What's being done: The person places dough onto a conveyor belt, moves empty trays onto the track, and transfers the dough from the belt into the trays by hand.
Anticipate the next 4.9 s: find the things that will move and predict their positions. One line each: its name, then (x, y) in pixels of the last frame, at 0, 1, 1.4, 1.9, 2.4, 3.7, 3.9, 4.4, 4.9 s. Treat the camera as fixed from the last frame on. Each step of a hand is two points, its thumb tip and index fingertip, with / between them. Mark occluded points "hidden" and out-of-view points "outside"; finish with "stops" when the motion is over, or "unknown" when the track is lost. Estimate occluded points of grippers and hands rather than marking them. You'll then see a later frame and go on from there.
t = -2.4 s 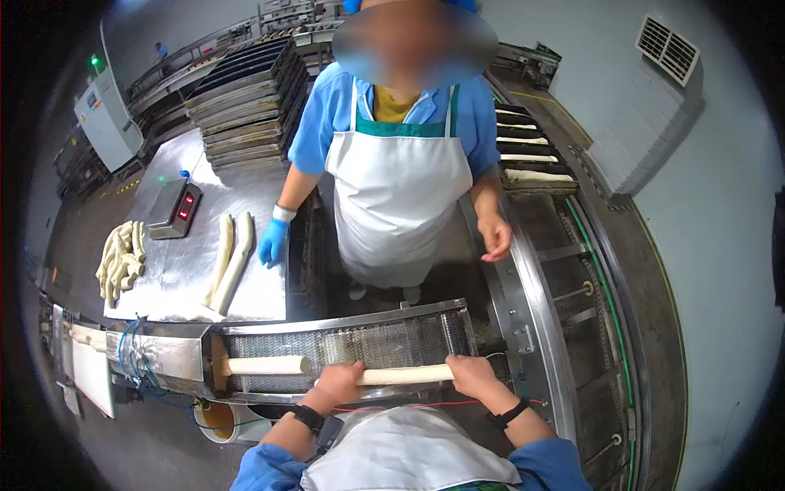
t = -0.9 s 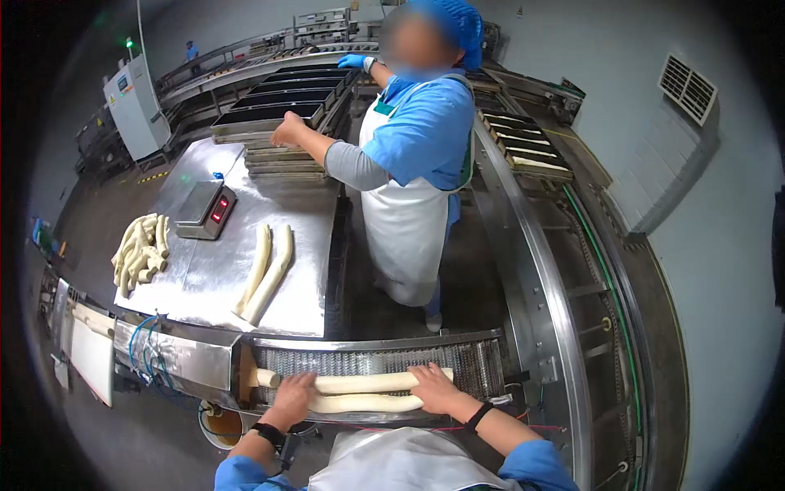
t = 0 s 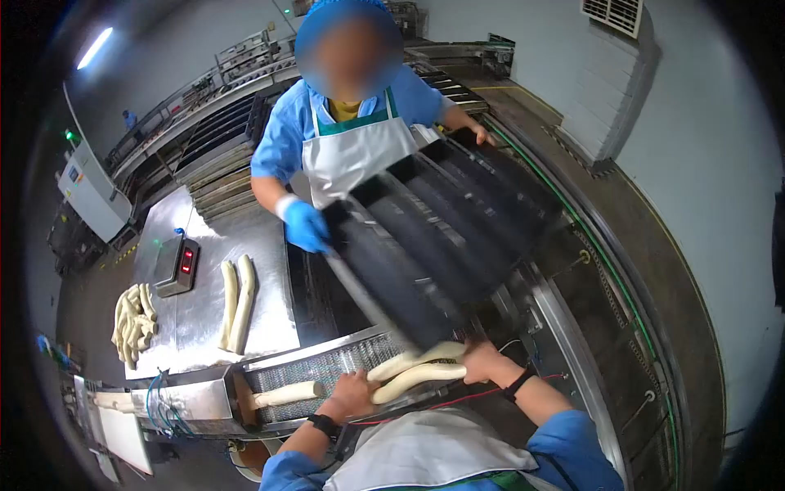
long pale dough log: (417, 374) (314, 427) (345, 419) (406, 407) (629, 348) (622, 251) (611, 248) (593, 239) (593, 239)
long pale dough log: (408, 360) (310, 408) (342, 400) (393, 388) (635, 337) (641, 269) (631, 266) (604, 267) (604, 267)
long pale dough log: (288, 394) (310, 392) (344, 381) (379, 372) (612, 334) (645, 299) (645, 299) (627, 290) (621, 316)
left hand: (377, 405)/(378, 388) (274, 440)/(270, 430) (305, 426)/(307, 415) (336, 423)/(338, 408) (578, 290)/(591, 288) (577, 287)/(588, 280) (566, 285)/(573, 278) (490, 366)/(501, 354) (335, 422)/(324, 396)
right hand: (468, 377)/(465, 368) (374, 406)/(358, 399) (405, 403)/(393, 394) (452, 402)/(441, 392) (596, 412)/(610, 400) (604, 309)/(603, 300) (588, 308)/(586, 304) (575, 316)/(587, 302) (544, 396)/(545, 380)

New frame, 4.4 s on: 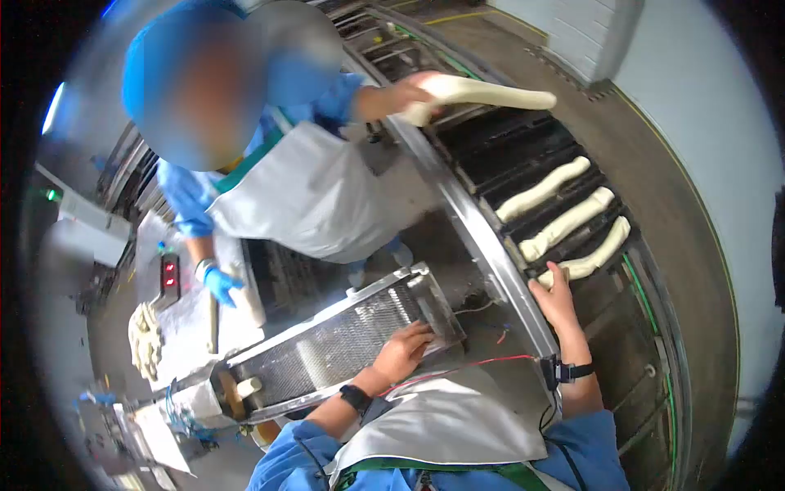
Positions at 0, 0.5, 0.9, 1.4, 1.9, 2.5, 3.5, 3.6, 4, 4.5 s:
long pale dough log: (591, 260) (545, 333) stops
long pale dough log: (248, 387) (248, 387) (266, 399) (284, 410) (313, 404) (327, 419) (359, 425) (355, 429) (302, 420) (326, 417)
long pale dough log: hidden hidden hidden hidden outside outside outside outside (214, 482) (245, 481)
left hand: (422, 350)/(433, 336) (299, 404)/(282, 383) (288, 409)/(276, 390) (320, 422)/(312, 407) (298, 424)/(291, 411) (355, 429)/(351, 415) (298, 434)/(298, 429) (293, 435)/(293, 431) (255, 432)/(255, 427) (283, 424)/(284, 418)
right hand: (530, 285)/(550, 263) (485, 384)/(487, 366) (474, 421)/(477, 408) (463, 440)/(466, 429) (471, 436)/(474, 426) (372, 421)/(365, 411) (425, 427)/(426, 420) (420, 428)/(421, 421) (342, 419)/(339, 414) (363, 428)/(356, 418)

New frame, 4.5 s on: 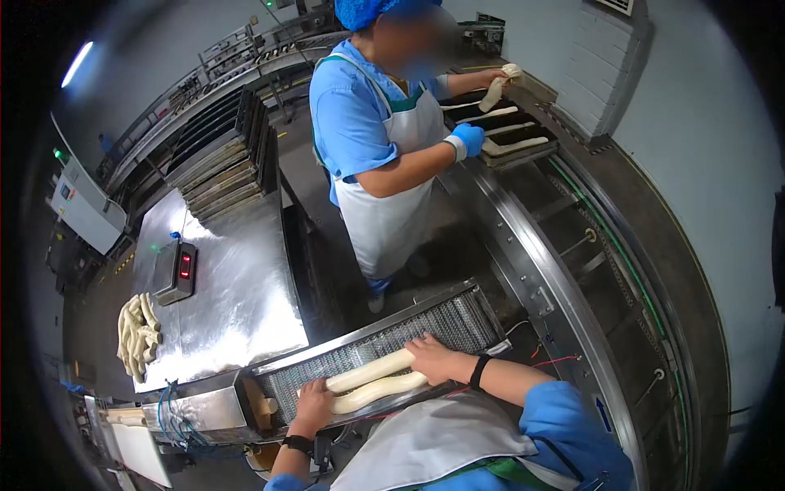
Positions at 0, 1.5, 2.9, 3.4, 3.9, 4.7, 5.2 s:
long pale dough log: (378, 389) (444, 392) (392, 404) (429, 390) (460, 379) (344, 435) (380, 424)
long pale dough log: (370, 371) (433, 385) (371, 389) (430, 371) (461, 362) (319, 423) (369, 409)
long pale dough log: (267, 406) (267, 406) (382, 369) (414, 354) (447, 344) (330, 406) (370, 391)
long pale dough log: hidden hidden (291, 401) (291, 401) (291, 401) (291, 401) (375, 370)
left hand: (330, 404)/(330, 398) (387, 421)/(388, 402) (343, 421)/(347, 409) (379, 415)/(384, 397) (409, 406)/(411, 390) (304, 457)/(301, 448) (330, 433)/(330, 420)
right hand: (430, 377)/(420, 370) (499, 377)/(496, 368) (451, 385)/(434, 377) (479, 372)/(469, 359) (512, 368)/(505, 354) (401, 411)/(386, 403) (434, 400)/(422, 391)

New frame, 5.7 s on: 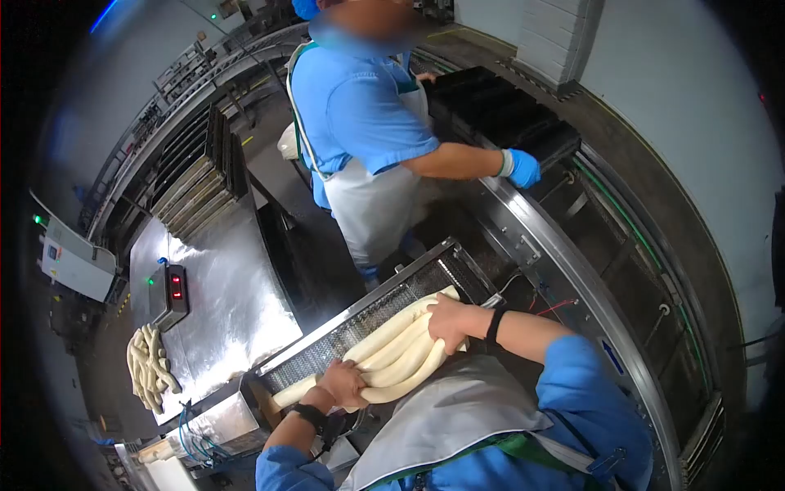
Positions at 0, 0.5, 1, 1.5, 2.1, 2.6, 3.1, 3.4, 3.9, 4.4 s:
long pale dough log: (408, 382) (473, 347) (602, 190) (580, 173) (560, 158) (548, 154) (517, 133) stops
long pale dough log: (401, 366) (471, 329) (617, 189) (609, 193) (594, 176) (586, 175) (562, 156) (558, 147) (540, 145) (540, 145)
long pale dough log: (394, 347) (465, 312) (638, 200) (620, 221) (620, 221) (595, 202) (561, 175) stops
long pale dough log: (391, 329) (467, 293) (669, 202) (649, 241) (651, 202) (651, 202) (636, 176) (628, 162) (543, 148) (543, 148)
left hand: (363, 404)/(360, 393) (405, 352)/(402, 343) (576, 151)/(593, 142) (567, 192)/(568, 184) (570, 204)/(569, 190) (531, 176)/(527, 177) (540, 173)/(533, 167) (536, 181)/(540, 167) (465, 337)/(474, 325) (356, 431)/(355, 417)
right hand: (454, 350)/(446, 340) (523, 341)/(520, 329) (607, 260)/(621, 233) (616, 274)/(626, 267) (602, 225)/(611, 207) (574, 215)/(580, 209) (583, 220)/(590, 214) (567, 220)/(574, 204) (553, 277)/(548, 269) (487, 365)/(483, 357)

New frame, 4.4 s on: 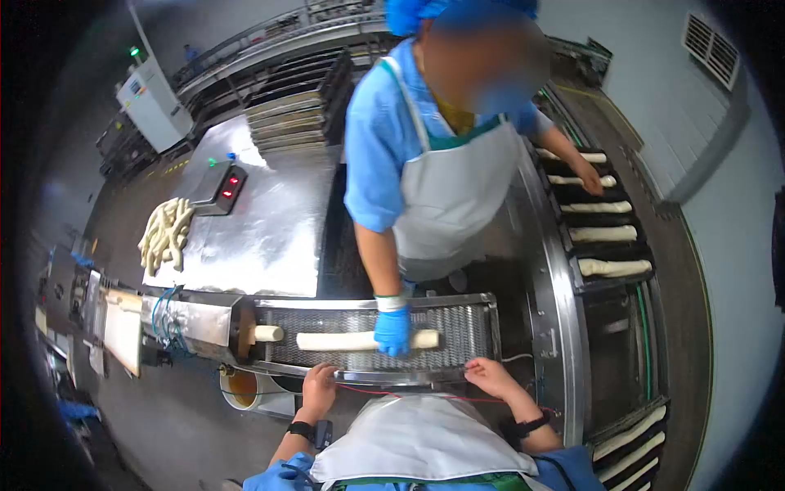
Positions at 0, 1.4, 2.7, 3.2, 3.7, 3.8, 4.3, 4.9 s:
long pale dough log: (267, 333) (301, 358) (366, 369) (387, 385) (365, 396) (361, 396) (304, 384) (311, 389)
long pale dough log: hidden hidden (239, 361) (239, 361) (239, 361) (239, 361) (239, 361) (305, 369)
left hand: (331, 381)/(335, 368) (336, 369)/(337, 350) (382, 379)/(385, 359) (378, 384)/(380, 373) (325, 382)/(326, 376) (316, 380)/(317, 376) (276, 372)/(277, 369) (306, 375)/(308, 369)
right hand: (465, 376)/(466, 368) (492, 423)/(496, 418) (410, 377)/(405, 363) (454, 385)/(451, 372) (473, 393)/(476, 386) (472, 393)/(475, 386) (413, 394)/(413, 385) (411, 388)/(406, 381)

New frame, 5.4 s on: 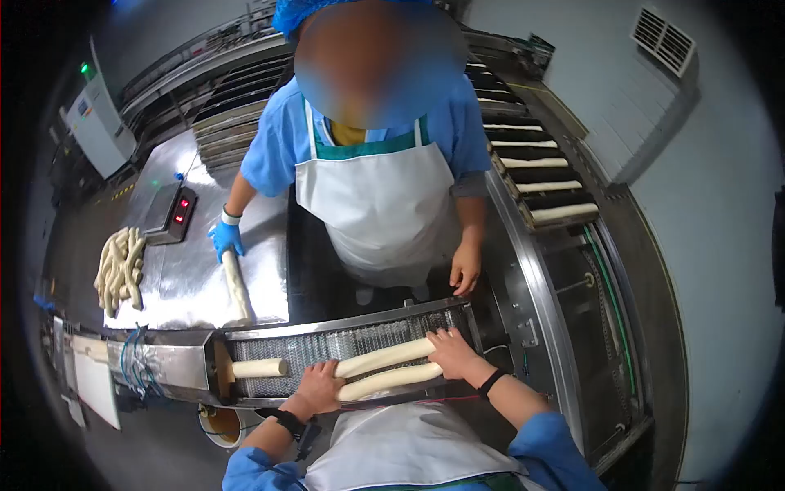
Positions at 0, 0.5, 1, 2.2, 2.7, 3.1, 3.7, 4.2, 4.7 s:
long pale dough log: (389, 381) (445, 380) (488, 370) (659, 335) (627, 316) stops
long pale dough log: (385, 357) (436, 364) (474, 370) (618, 373) (616, 347) (621, 337) stops
long pale dough log: hidden hidden hidden (294, 379) (294, 379) (291, 377) (319, 381) (340, 393) (390, 378)
left hand: (338, 400)/(342, 386) (366, 397)/(362, 377) (411, 371)/(408, 368) (435, 379)/(429, 366) (380, 390)/(376, 377) (330, 377)/(325, 359) (344, 381)/(342, 363) (320, 398)/(317, 380) (339, 392)/(331, 378)
right hand: (446, 368)/(439, 361) (480, 380)/(472, 368) (501, 397)/(498, 389) (582, 351)/(592, 341) (581, 352)/(592, 346) (528, 388)/(529, 377) (494, 422)/(492, 419) (489, 429)/(489, 424) (485, 401)/(485, 395)

